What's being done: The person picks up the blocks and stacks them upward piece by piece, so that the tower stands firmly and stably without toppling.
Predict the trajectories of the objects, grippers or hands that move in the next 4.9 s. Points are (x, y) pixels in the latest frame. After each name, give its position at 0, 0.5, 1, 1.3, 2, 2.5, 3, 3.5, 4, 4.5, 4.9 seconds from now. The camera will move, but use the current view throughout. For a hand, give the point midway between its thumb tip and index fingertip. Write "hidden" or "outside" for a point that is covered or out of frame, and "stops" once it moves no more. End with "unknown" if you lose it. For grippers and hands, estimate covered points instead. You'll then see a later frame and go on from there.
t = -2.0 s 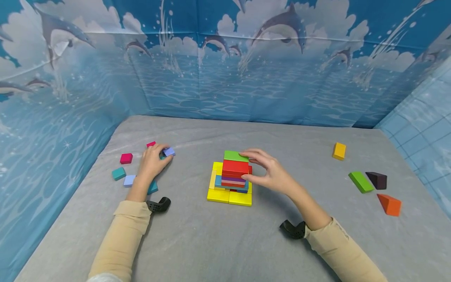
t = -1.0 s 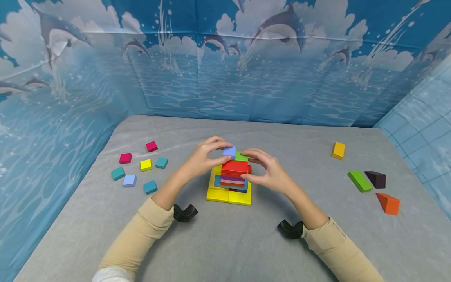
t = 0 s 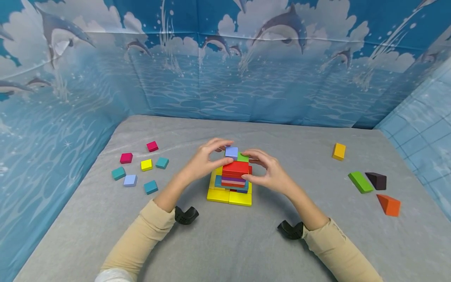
teal square block: (163, 163) (163, 163) (162, 163) (168, 160) (228, 143) (245, 152) stops
left hand: (238, 152) (188, 155) (174, 162) (180, 159) (237, 144) (253, 153) (252, 156) (250, 153) (248, 154) (247, 153) (209, 154)

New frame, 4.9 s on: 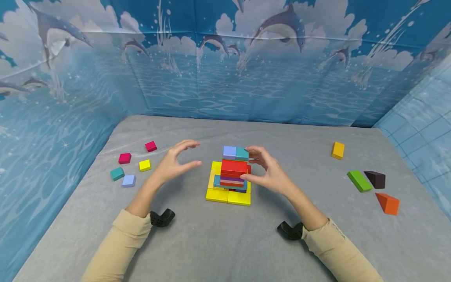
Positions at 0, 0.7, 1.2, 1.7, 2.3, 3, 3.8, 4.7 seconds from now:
teal-blue square block: (149, 187) (149, 187) (165, 175) (211, 163) (228, 165) stops
left hand: (207, 154) (160, 188) (176, 176) (220, 165) (235, 169) (237, 166) (217, 159) (137, 182)

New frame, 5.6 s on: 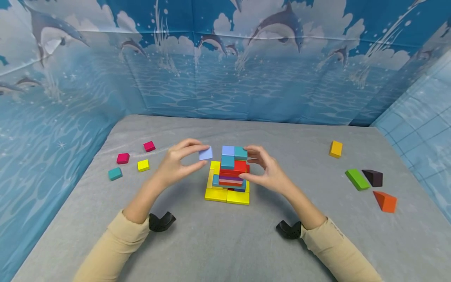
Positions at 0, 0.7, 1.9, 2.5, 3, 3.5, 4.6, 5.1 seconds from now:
light blue square block: (206, 154) (242, 165) stops
magenta square block: (149, 146) (149, 146) (149, 146) (149, 146) (148, 149) (184, 138) (228, 151) (228, 149)
left hand: (214, 157) (250, 167) (238, 161) (165, 144) (159, 147) (194, 138) (239, 152) (214, 145)

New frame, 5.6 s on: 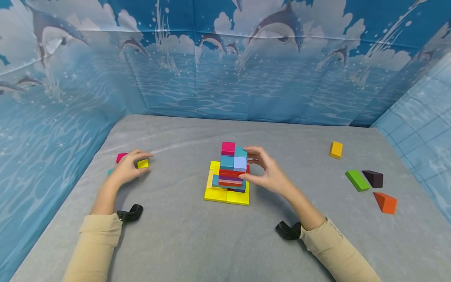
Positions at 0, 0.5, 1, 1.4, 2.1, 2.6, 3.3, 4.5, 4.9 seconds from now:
yellow square block: (143, 164) (148, 161) (202, 138) (240, 145) (242, 149) stops
magenta square block: (121, 157) (121, 157) (121, 157) (121, 157) (121, 157) (121, 157) (121, 157) (131, 157) (172, 144)
left hand: (159, 163) (159, 160) (212, 140) (249, 146) (251, 150) (250, 150) (193, 147) (139, 157) (179, 146)

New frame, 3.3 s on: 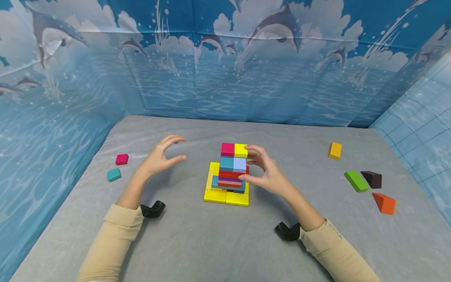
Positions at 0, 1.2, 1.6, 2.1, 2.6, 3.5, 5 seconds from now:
magenta square block: (122, 159) (130, 158) (172, 145) (222, 163) (227, 162) stops
left hand: (192, 147) (139, 158) (179, 147) (228, 165) (235, 165) (235, 163) (121, 175)

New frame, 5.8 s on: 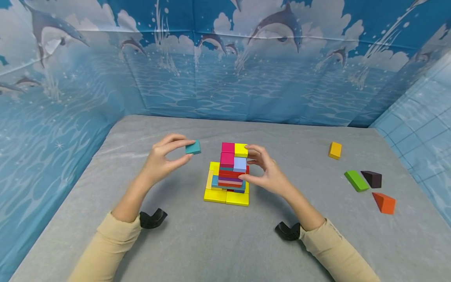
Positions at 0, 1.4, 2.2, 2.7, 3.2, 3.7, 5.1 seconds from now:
teal square block: (193, 147) (241, 161) stops
golden yellow wedge block: (335, 150) (335, 150) (335, 150) (335, 150) (335, 150) (334, 149) (235, 144)
left hand: (199, 152) (247, 165) (238, 158) (238, 158) (238, 158) (237, 158) (234, 151)
right hand: (250, 162) (251, 162) (251, 161) (283, 143) (338, 146) (339, 151) (250, 147)

